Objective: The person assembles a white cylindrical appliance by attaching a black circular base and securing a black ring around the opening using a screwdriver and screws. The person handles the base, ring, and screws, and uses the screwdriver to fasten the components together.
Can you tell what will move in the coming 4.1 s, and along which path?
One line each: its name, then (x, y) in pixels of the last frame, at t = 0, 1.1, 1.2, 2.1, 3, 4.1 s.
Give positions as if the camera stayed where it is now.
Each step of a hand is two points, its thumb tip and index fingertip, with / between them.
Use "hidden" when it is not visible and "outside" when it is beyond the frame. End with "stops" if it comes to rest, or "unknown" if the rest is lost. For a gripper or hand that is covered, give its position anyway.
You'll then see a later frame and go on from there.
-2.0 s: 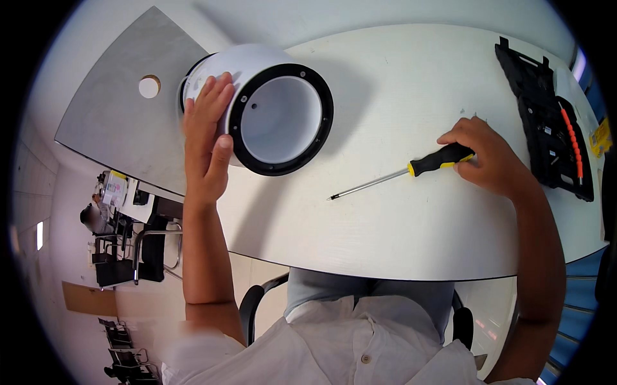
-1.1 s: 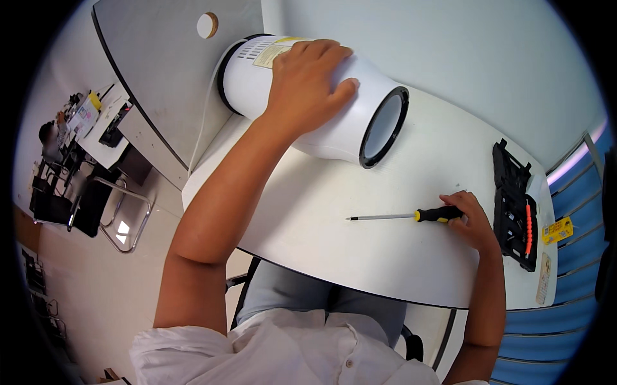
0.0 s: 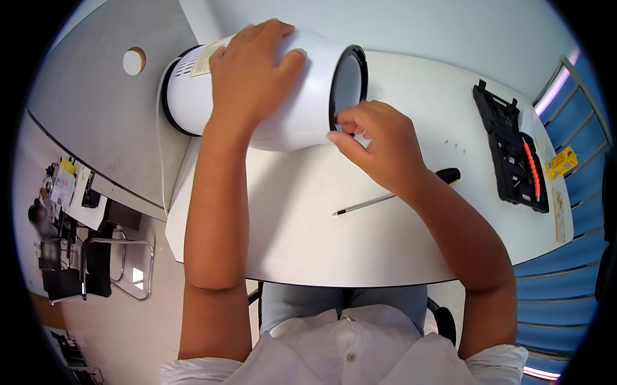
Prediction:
white cylindrical appliance with black ring: (268, 92) (285, 87) (285, 86) (293, 87) (273, 112) (270, 111)
left hand: (292, 53)/(284, 31) (308, 35)/(294, 23) (310, 34)/(296, 22) (278, 48)/(279, 25) (235, 114)/(226, 73) (244, 115)/(228, 80)
right hand: (335, 136)/(346, 129) (350, 111)/(358, 111) (351, 110)/(359, 111) (373, 93)/(378, 77) (334, 144)/(342, 121) (332, 144)/(340, 117)

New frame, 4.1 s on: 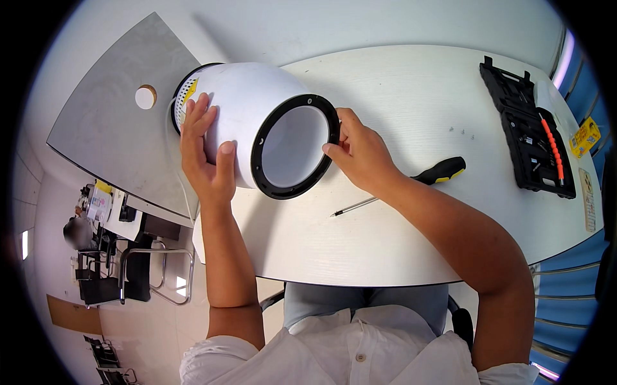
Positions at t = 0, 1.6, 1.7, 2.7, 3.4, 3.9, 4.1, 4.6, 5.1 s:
white cylindrical appliance with black ring: (258, 127) (257, 136) (258, 137) (286, 107) stops
black and yellow screwdriver: (410, 181) (410, 181) (410, 181) (410, 181) (410, 181) (404, 185) (413, 173) (483, 82) (480, 92)
small silver screw: (332, 216) (332, 216) (332, 216) (332, 216) (332, 216) (329, 216) (333, 210) (406, 59) (422, 79)
small silver screw: (309, 100) (301, 121) (302, 123) (342, 83) stops
small silver screw: (260, 141) (258, 175) (260, 175) (292, 89) stops
left hand: (230, 136)/(215, 108) (236, 97)/(239, 76) (236, 92)/(240, 72) (280, 44)/(283, 48) (278, 44)/(282, 49) (281, 45)/(284, 47) (283, 44)/(286, 49) (281, 42)/(283, 48) (277, 44)/(281, 48)
right hand: (327, 148)/(333, 121) (342, 139)/(342, 134) (346, 136)/(348, 137) (335, 142)/(334, 150) (437, 187)/(419, 157) (441, 186)/(432, 171) (443, 170)/(435, 158) (511, 103)/(507, 87) (508, 106)/(506, 93)

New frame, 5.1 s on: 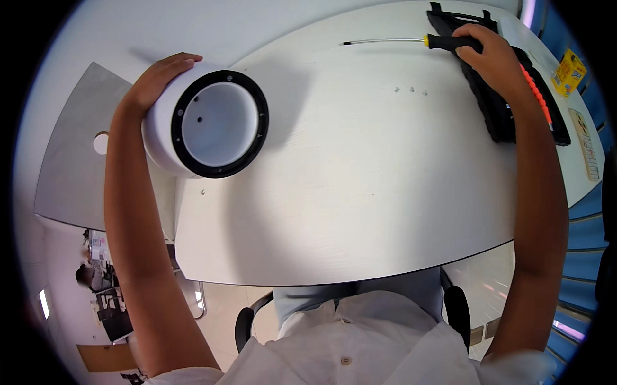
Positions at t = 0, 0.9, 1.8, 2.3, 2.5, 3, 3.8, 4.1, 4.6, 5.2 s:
white cylindrical appliance with black ring: (206, 119) (202, 131) (202, 130) (198, 132) (198, 132) (198, 132) (198, 132) (198, 132) (206, 128) (206, 128)
black and yellow screwdriver: (426, 40) (428, 44) (423, 67) (414, 103) (409, 120) (421, 89) (396, 32) (354, 80) (336, 84) (333, 92)
small silver screw: (340, 44) (339, 50) (339, 89) (317, 155) (318, 179) (339, 163) (372, 137) stops
left hand: (190, 61)/(200, 60) (187, 71)/(196, 69) (183, 69)/(193, 68) (305, 191)/(291, 168) (327, 188)/(312, 175) (332, 164)/(332, 158) (371, 179)/(371, 131) (134, 108)/(144, 72) (186, 76)/(194, 67) (188, 75)/(196, 68)
right hand: (466, 49)/(461, 35) (467, 54)/(461, 40) (459, 68)/(454, 56) (454, 96)/(443, 89) (447, 108)/(436, 101) (459, 87)/(450, 79) (439, 56)/(433, 44) (405, 91)/(401, 76) (387, 105)/(388, 86) (387, 120)/(384, 88)

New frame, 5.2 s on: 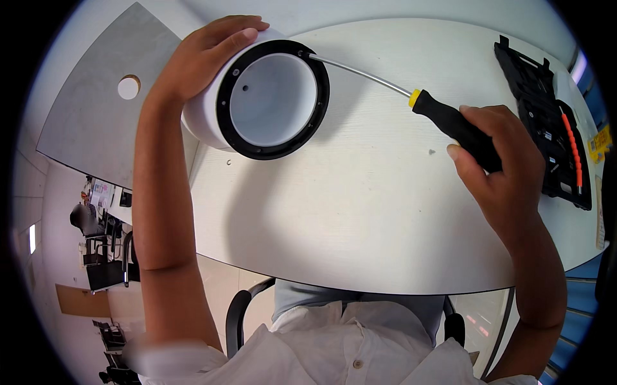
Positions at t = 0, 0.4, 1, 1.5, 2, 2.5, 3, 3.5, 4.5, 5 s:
white cylindrical appliance with black ring: (255, 94) (258, 92) (255, 97) (256, 96) (256, 97) (257, 95) (252, 95) (238, 90) stops
black and yellow screwdriver: (415, 98) (419, 95) (427, 88) (424, 91) (423, 88) (423, 96) (421, 100) (420, 92) (414, 97) (417, 92)
small silver screw: (308, 55) (305, 52) (298, 56) (298, 56) (298, 55) (302, 55) (303, 56) (298, 56) stops
left hand: (250, 31)/(258, 28) (250, 33)/(257, 27) (249, 36)/(255, 28) (250, 35)/(257, 27) (251, 37)/(257, 27) (250, 37)/(255, 26) (248, 35)/(256, 29) (231, 102)/(233, 54) (226, 119)/(230, 62) (233, 107)/(221, 71)
right hand: (458, 144)/(468, 113) (477, 131)/(456, 97) (472, 133)/(472, 91) (470, 139)/(483, 109) (476, 130)/(483, 95) (463, 134)/(469, 104) (459, 140)/(464, 107) (465, 133)/(476, 98) (455, 148)/(460, 108) (467, 137)/(466, 99)

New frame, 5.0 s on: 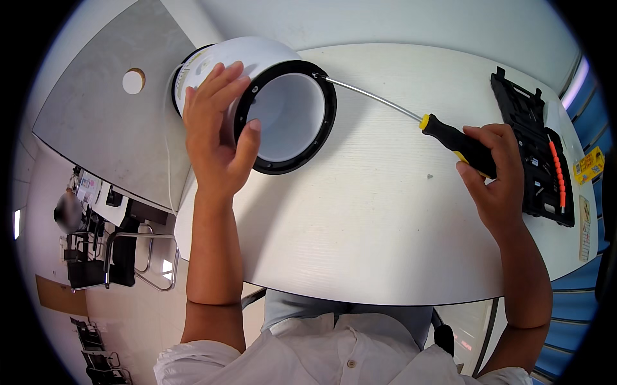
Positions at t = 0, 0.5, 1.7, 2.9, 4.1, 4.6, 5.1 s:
black and yellow screwdriver: (425, 122) (428, 138) (453, 107) (389, 139) (386, 128) (377, 141) (383, 135)
small silver screw: (322, 77) (311, 108) hidden (373, 196) stops
left hand: (254, 119)/(248, 81) (261, 121)/(247, 81) (379, 191)/(395, 177) (256, 121)/(257, 67) unknown
right hand: (465, 165)/(468, 132) (475, 175)/(472, 145) (486, 146)/(482, 126) (435, 183)/(438, 150) (461, 192)/(489, 140) (439, 220)/(469, 150) (449, 191)/(458, 163)

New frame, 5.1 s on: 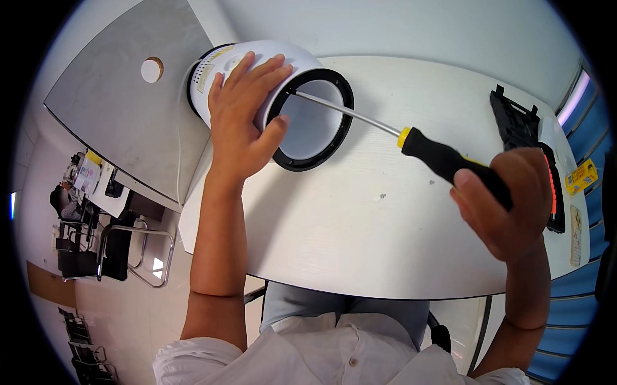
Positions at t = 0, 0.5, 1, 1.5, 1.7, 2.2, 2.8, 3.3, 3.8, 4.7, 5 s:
black and yellow screwdriver: (404, 138) (403, 143) (408, 140) (410, 140) (415, 135) (418, 132) (415, 138) (416, 132) (417, 132) (460, 91) (458, 90)
left hand: (278, 121)/(290, 72) (278, 123)/(289, 73) (279, 124)/(289, 73) (277, 124)/(288, 73) (276, 124)/(289, 73) (275, 125)/(288, 73) (280, 123)/(287, 72) (298, 123)/(300, 76) (288, 102)/(301, 80) (284, 89)/(294, 82) (274, 91)/(288, 86)
right hand: (455, 188)/(465, 162) (448, 217)/(483, 161) (471, 227)/(501, 166) (491, 216)/(503, 157) (494, 204)/(496, 142) (497, 185)/(489, 131) (482, 185)/(482, 128) (468, 167)/(472, 133) (468, 178)/(473, 142) (503, 139)/(503, 118) (505, 139)/(503, 116)

